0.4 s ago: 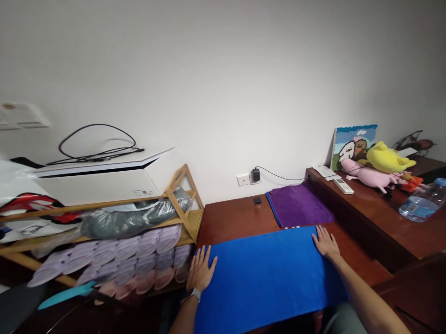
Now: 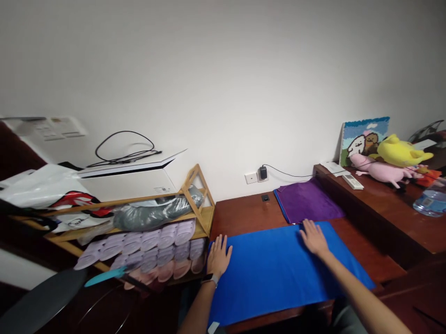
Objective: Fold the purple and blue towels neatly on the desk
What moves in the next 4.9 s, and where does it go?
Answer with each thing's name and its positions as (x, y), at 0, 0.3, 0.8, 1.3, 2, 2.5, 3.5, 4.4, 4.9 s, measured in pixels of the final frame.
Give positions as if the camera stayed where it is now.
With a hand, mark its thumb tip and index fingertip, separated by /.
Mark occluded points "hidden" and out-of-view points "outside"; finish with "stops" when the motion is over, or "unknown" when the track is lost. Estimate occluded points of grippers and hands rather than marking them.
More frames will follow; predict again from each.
blue towel: (281, 267) (281, 267) (281, 267) (278, 265) (299, 252) (286, 265) (280, 267) stops
left hand: (232, 246)/(227, 235) (239, 244)/(237, 234) (230, 247)/(228, 236) (248, 249)/(248, 237) (239, 245)/(239, 234) (223, 274)/(227, 258) (228, 249)/(225, 238) stops
right hand: (300, 229)/(303, 220) (247, 246)/(247, 235) (317, 232)/(320, 223) (282, 241)/(282, 229) (316, 236)/(314, 229) (308, 251)/(306, 239) (252, 244)/(252, 233) (269, 237)/(269, 226) (301, 234)/(302, 224)

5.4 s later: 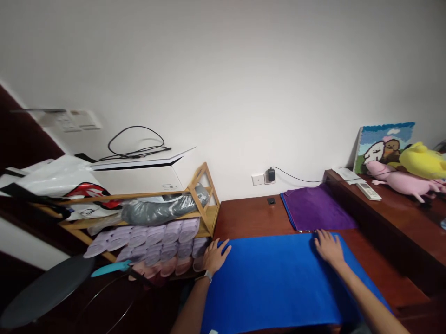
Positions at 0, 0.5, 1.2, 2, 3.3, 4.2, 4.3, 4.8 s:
left hand: (229, 246)/(227, 239) (228, 248)/(226, 238) (229, 245)/(226, 236) (230, 287)/(232, 268) (228, 253)/(226, 243) (227, 247)/(225, 237) stops
right hand: (315, 239)/(315, 230) (266, 247)/(266, 235) (329, 243)/(332, 233) (280, 282)/(280, 263) (334, 243)/(337, 233) (325, 243)/(328, 233) (335, 244)/(338, 234) (271, 246)/(270, 234)

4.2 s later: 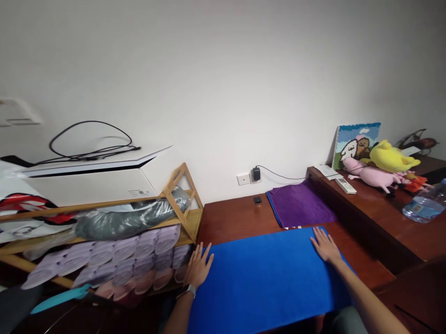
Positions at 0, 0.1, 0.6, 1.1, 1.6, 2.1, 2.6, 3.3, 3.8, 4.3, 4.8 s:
right hand: (310, 238)/(312, 228) (319, 238)/(321, 228) (259, 248)/(258, 235) (310, 239)/(313, 228) (272, 241)/(273, 229) (313, 239)/(315, 229) (272, 244)/(270, 232) (323, 239)/(325, 230) (267, 247)/(266, 235) (320, 238)/(322, 229) (259, 250)/(258, 238)

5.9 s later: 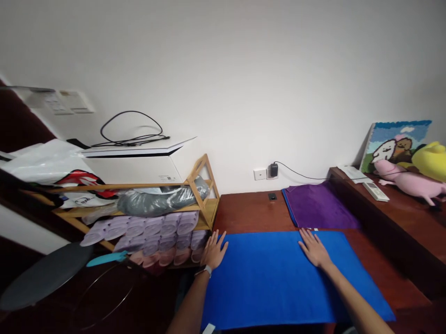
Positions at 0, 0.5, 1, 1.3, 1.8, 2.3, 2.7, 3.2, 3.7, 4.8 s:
left hand: (226, 242)/(225, 231) (227, 242)/(225, 231) (227, 242)/(225, 231) (227, 242)/(225, 232) (226, 242)/(225, 232) (227, 241)/(224, 231) (226, 242)/(224, 231) (226, 241)/(224, 231) (227, 242)/(224, 231) (271, 251)/(271, 248)
right hand: (299, 243)/(300, 231) (328, 241)/(330, 233) (311, 243)/(312, 231) (336, 244)/(341, 236) (254, 248)/(254, 234) (337, 243)/(341, 234) (265, 245)/(265, 233) (334, 243)/(339, 233) (272, 246)/(272, 233) (339, 232)/(339, 229)

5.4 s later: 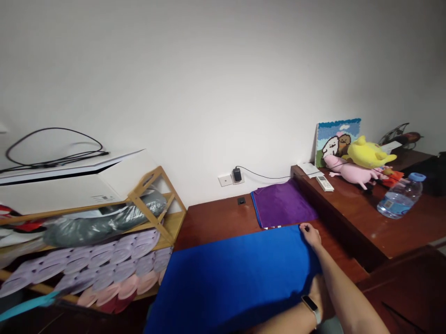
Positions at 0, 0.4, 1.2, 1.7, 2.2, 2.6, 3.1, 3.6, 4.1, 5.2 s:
blue towel: (244, 277) (235, 288) (180, 321) (172, 316) outside outside outside outside outside (217, 280)
right hand: (302, 226)/(300, 226) (288, 220)/(286, 223) (174, 261)/(174, 266) (163, 270)/(165, 273) (171, 235)/(175, 233) (208, 232)/(209, 230) (240, 250)/(241, 244) (267, 261)/(258, 249) (265, 211)/(263, 201) (250, 287)/(254, 268)

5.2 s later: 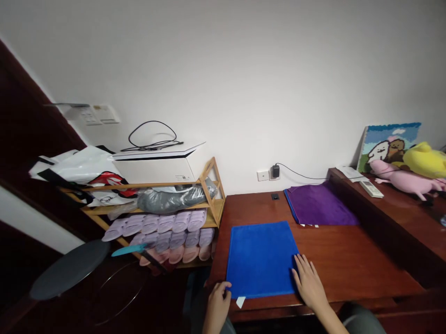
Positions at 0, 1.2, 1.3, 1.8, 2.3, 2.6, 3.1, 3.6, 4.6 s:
left hand: (227, 289)/(232, 286) (273, 236)/(271, 227) (263, 234)/(261, 225) (253, 233)/(253, 223) (248, 236)/(247, 226) (247, 236)/(246, 224) (254, 244)/(251, 231) (259, 262)/(260, 245) (279, 267)/(276, 250)
right hand: (291, 269)/(292, 255) (279, 233)/(281, 224) (278, 233)/(281, 224) (278, 234)/(281, 224) (278, 234)/(281, 224) (278, 234)/(281, 225) (279, 234)/(282, 225) (277, 245)/(277, 231) (285, 265)/(288, 249)

